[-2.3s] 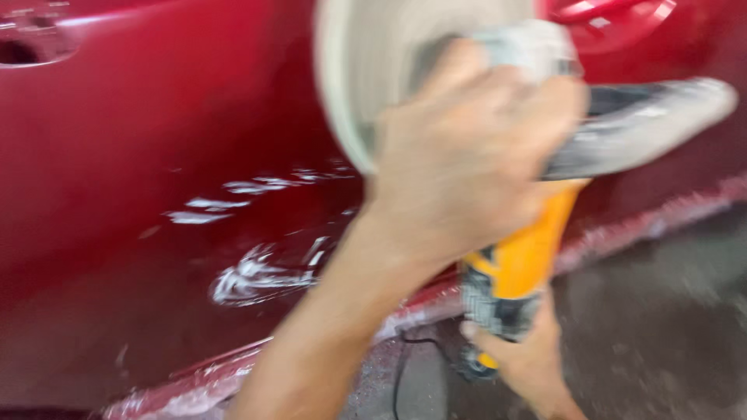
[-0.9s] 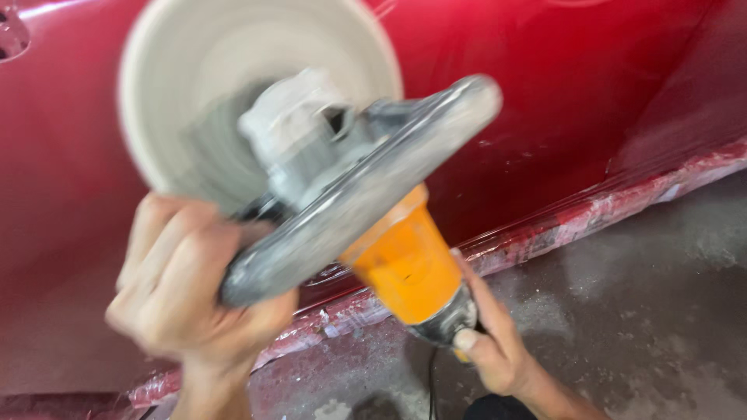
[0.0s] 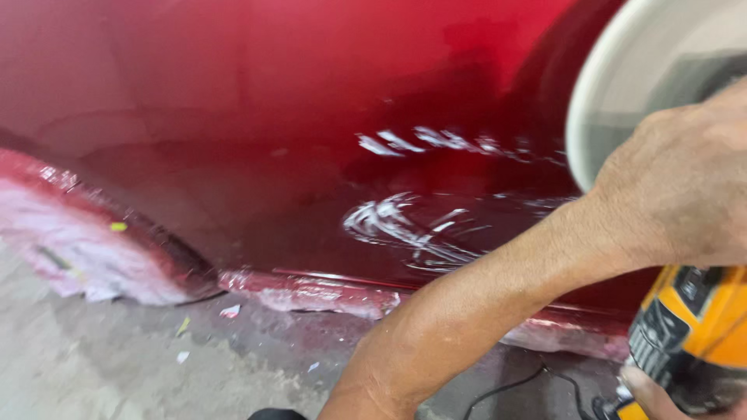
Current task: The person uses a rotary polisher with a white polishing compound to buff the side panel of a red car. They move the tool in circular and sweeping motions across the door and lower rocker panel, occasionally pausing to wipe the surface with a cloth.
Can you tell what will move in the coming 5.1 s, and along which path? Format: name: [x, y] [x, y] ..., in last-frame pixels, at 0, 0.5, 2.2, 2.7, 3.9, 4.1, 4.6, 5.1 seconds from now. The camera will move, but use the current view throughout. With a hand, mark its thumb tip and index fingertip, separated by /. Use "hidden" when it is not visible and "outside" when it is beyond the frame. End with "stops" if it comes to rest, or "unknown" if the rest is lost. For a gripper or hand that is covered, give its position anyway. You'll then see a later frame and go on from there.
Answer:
orange rotary polisher with white pad: [706, 216] [350, 140] outside [329, 169] [604, 259] [421, 237] [195, 158] [325, 128]
left hand: outside [254, 157]/[221, 142] unknown
right hand: [624, 368]/[708, 335] [403, 303]/[449, 223] [651, 336]/[725, 293] [403, 311]/[455, 232] [543, 381]/[605, 340] [449, 357]/[498, 292] [305, 282]/[339, 202] [361, 295]/[418, 217]

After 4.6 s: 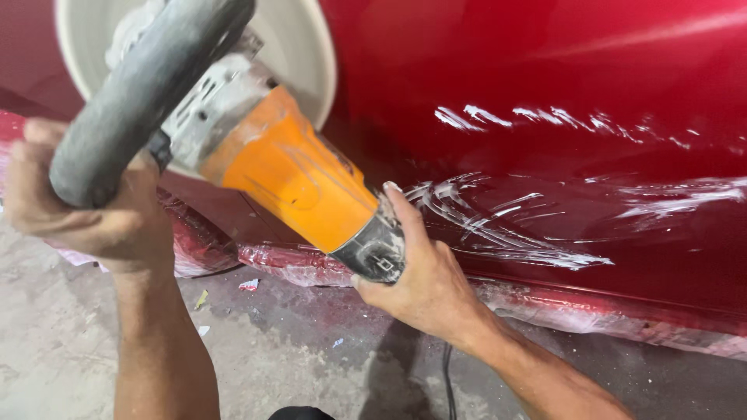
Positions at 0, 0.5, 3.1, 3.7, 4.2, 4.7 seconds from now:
orange rotary polisher with white pad: [228, 128] [419, 91] [371, 50] [117, 46] [235, 95] [512, 190]
left hand: [107, 143]/[97, 176] [258, 89]/[227, 85] [188, 8]/[180, 14] outside [104, 119]/[72, 115] [462, 212]/[461, 194]
right hand: [366, 286]/[402, 187] [440, 307]/[511, 211] [411, 286]/[472, 182] [272, 198]/[302, 77] [352, 288]/[401, 182] [486, 330]/[539, 268]

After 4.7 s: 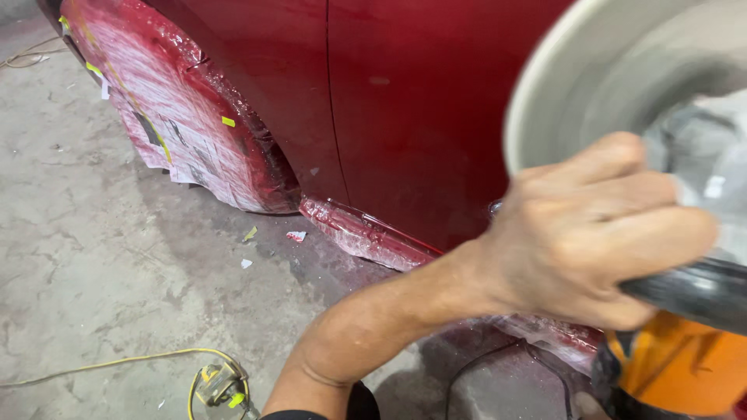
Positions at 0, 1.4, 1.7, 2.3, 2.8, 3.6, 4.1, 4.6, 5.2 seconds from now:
orange rotary polisher with white pad: [700, 245] [608, 342] outside [549, 295] [463, 225] outside outside outside outside
left hand: [672, 258]/[700, 241] [609, 344]/[592, 361] outside [465, 324]/[462, 324] [421, 240]/[399, 224] outside unknown
right hand: [571, 374]/[665, 333] outside/[592, 416] outside [537, 417]/[610, 378] [511, 405]/[568, 322] outside outside outside outside

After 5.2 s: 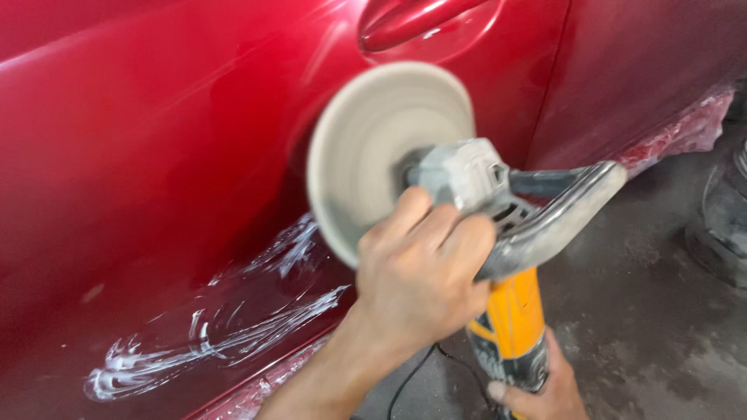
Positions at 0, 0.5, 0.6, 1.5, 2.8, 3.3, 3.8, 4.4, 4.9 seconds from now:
orange rotary polisher with white pad: [479, 222] [581, 164] [536, 193] [605, 164] [660, 105] [618, 130] [489, 201] [413, 188] [613, 89]
left hand: [510, 256]/[468, 250] [653, 178]/[628, 132] [595, 219]/[565, 186] [668, 160]/[634, 130] [678, 80]/[678, 44] [680, 132]/[658, 92] [466, 273]/[457, 241] [366, 226]/[361, 224] [727, 59]/[692, 8]
right hand: [497, 385]/[517, 320] [552, 325]/[568, 284] [523, 350]/[542, 301] [569, 321]/[590, 276] [647, 271]/[678, 226] [602, 288]/[628, 244] [500, 341]/[532, 276] [478, 353]/[503, 258] [591, 273]/[610, 233]

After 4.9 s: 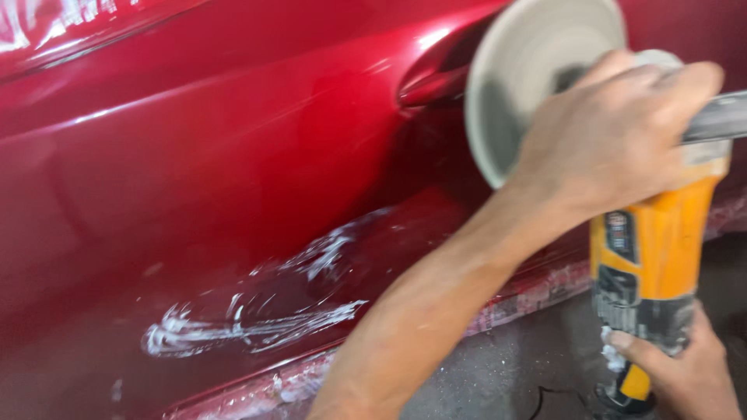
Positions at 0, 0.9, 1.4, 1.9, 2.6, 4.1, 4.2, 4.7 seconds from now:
orange rotary polisher with white pad: [642, 157] [246, 233] [461, 108] [125, 240] [382, 176] outside outside outside
right hand: [615, 334]/[642, 297] [366, 386]/[393, 282] [443, 272]/[490, 198] [289, 372]/[312, 265] [423, 357]/[459, 278] [56, 415]/[84, 288] [89, 414]/[122, 287] outside

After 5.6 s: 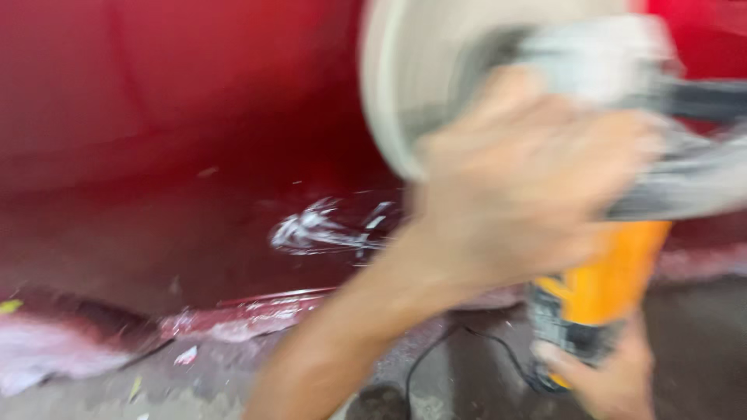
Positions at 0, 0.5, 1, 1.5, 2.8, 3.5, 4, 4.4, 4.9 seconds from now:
orange rotary polisher with white pad: [589, 157] [413, 202] outside [138, 217] [723, 212] outside [519, 312] [681, 282] [579, 322]
left hand: [580, 196]/[571, 172] [344, 263]/[317, 241] outside [56, 250]/[10, 234] outside outside [588, 368]/[583, 333] outside [629, 365]/[644, 351]
right hand: [541, 345]/[591, 280] [443, 336]/[455, 264] [158, 337]/[176, 228] [277, 354]/[309, 245] [630, 380]/[663, 329] [632, 378]/[667, 341] outside/[527, 366] [592, 392]/[612, 357] outside/[562, 377]

